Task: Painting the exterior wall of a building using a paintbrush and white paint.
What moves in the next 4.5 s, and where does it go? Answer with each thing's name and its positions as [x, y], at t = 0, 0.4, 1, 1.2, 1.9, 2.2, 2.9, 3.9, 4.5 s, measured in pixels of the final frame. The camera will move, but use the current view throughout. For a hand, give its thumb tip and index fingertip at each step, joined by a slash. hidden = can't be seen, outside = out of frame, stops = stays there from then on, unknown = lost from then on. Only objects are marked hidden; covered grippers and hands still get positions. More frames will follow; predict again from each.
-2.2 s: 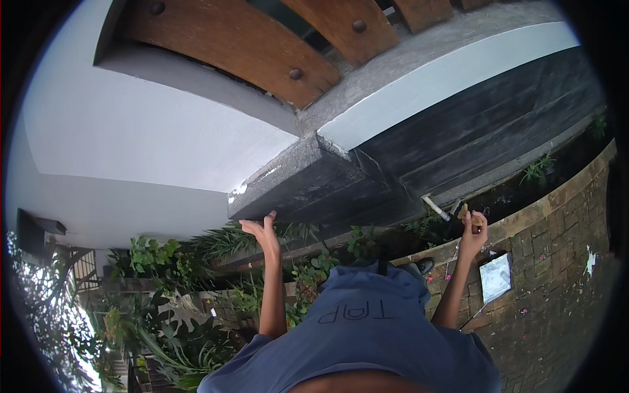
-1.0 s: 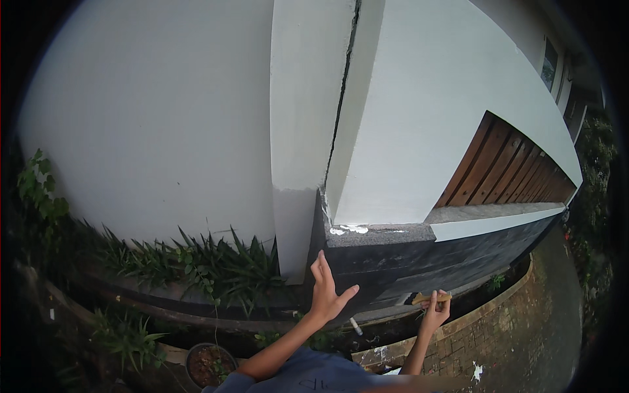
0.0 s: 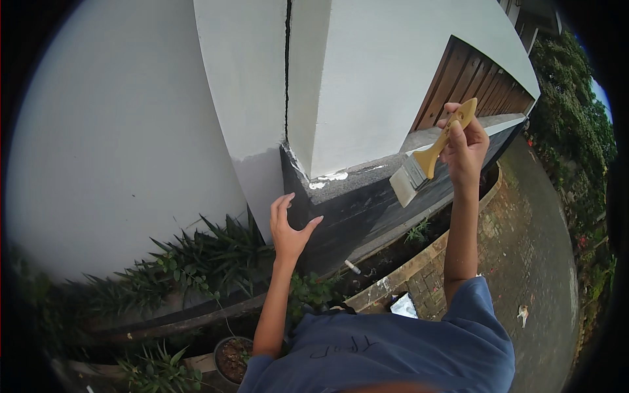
paintbrush with yellow wooden handle: [429, 157] [396, 189] [321, 166] [280, 127] [247, 74] [248, 53] [290, 57] [460, 333] [428, 342]
left hand: [318, 218]/[290, 196] [323, 216]/[302, 187] [304, 211]/[274, 177] [255, 177]/[228, 162] [251, 178]/[227, 167] unknown
right hand: [450, 121]/[444, 106] [430, 152]/[415, 140] [354, 146]/[356, 132] [307, 123]/[310, 114] [255, 63]/[261, 53] [259, 36]/[269, 33] [322, 49]/[341, 38] [458, 348]/[457, 354] [420, 351]/[419, 348]

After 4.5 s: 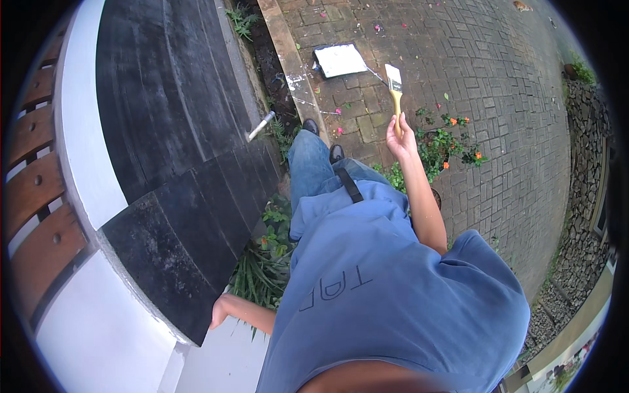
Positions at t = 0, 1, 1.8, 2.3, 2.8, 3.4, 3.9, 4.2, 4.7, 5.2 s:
paintbrush with yellow wooden handle: [396, 97] [347, 71] [340, 78] [331, 80] [342, 64] [341, 73] [348, 64] [346, 74] [346, 60] [306, 65]
left hand: [197, 322]/[192, 312] [273, 89]/[272, 89] [339, 79]/[327, 79] [338, 83]/[325, 83] [335, 84]/[323, 83] [337, 86]/[325, 85] [335, 87]/[322, 87] [334, 87]/[322, 85] [339, 72]/[327, 75] [294, 162]/[285, 171]
right hand: [403, 114]/[398, 112] [347, 71]/[350, 71] [344, 78]/[344, 79] [334, 81]/[334, 81] [344, 63]/[345, 64] [343, 73]/[345, 75] [350, 68]/[352, 71] [349, 74]/[351, 78] [352, 57]/[348, 64] [316, 61]/[306, 63]

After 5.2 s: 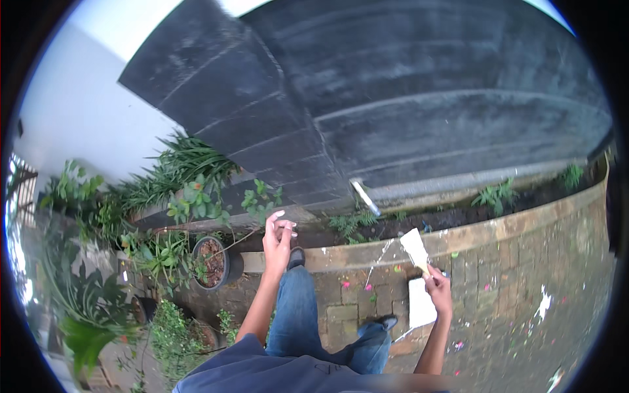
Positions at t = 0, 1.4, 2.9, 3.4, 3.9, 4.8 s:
paintbrush with yellow wooden handle: [422, 264] [117, 42] [146, 54] [129, 30] [155, 66] [138, 61]
left hand: [289, 226]/[282, 213] [161, 69]/[174, 72] stops
right hand: [424, 277]/[425, 264] [116, 49]/[121, 57] [140, 62]/[153, 55] [122, 40]/[136, 33] [149, 74]/[162, 70] [132, 70]/[144, 62]

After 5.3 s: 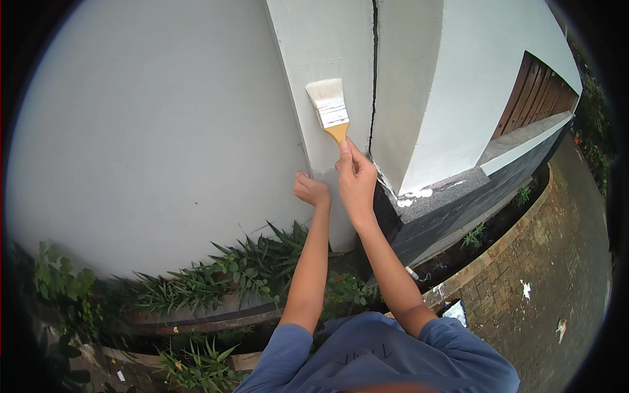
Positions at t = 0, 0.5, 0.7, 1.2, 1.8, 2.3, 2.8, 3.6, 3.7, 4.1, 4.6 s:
paintbrush with yellow wooden handle: [337, 130] [349, 123] [349, 109] [366, 126] [341, 146] [352, 108] [357, 148] [360, 139] [355, 131] [353, 123] [348, 115]
right hand: [344, 145]/[343, 137] [356, 140]/[352, 130] [351, 127]/[349, 120] [365, 157]/[376, 131] [346, 177]/[347, 149] [350, 141]/[358, 115] [355, 175]/[363, 152] [357, 167]/[366, 143] [354, 159]/[362, 136] [351, 152]/[358, 128] [350, 151]/[353, 126]

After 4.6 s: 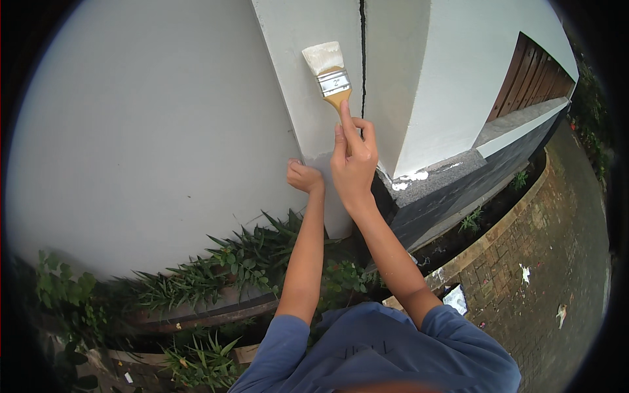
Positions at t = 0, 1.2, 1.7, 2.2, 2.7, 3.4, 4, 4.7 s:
paintbrush with yellow wooden handle: [338, 98] [325, 126] [335, 132] [337, 126] [329, 116] [326, 112] [327, 114] [335, 163]
left hand: [294, 162]/[300, 164] [294, 163]/[300, 164] [292, 160]/[300, 160] [293, 161]/[301, 161] [294, 162]/[302, 163] [293, 163]/[300, 163] [294, 163]/[300, 164] [268, 158]/[277, 156]
right hand: [341, 135]/[343, 109] [343, 156]/[335, 130] [343, 157]/[342, 132] [352, 149]/[342, 131] [339, 140]/[340, 117] [344, 136]/[344, 111] [340, 137]/[336, 112] [354, 179]/[332, 162]

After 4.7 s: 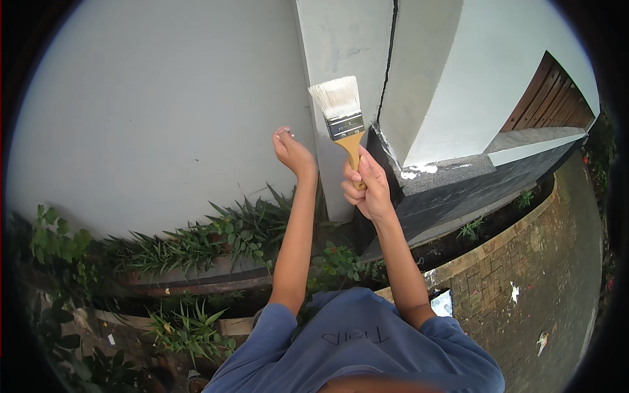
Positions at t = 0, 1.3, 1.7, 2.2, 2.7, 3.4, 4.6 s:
paintbrush with yellow wooden handle: [349, 140] [341, 162] [349, 154] [355, 85] [370, 113] [362, 148] [376, 68]
left hand: [283, 129]/[292, 129] [294, 118]/[290, 111] [278, 103]/[272, 101] [303, 147]/[308, 158] [306, 175]/[301, 177] [306, 183]/[305, 186] [327, 196]/[327, 196]
right hand: [366, 159]/[347, 140] [357, 176]/[341, 157] [362, 171]/[351, 150] [358, 120]/[359, 92] [370, 139]/[374, 114] [364, 172]/[366, 149] [375, 101]/[384, 75]

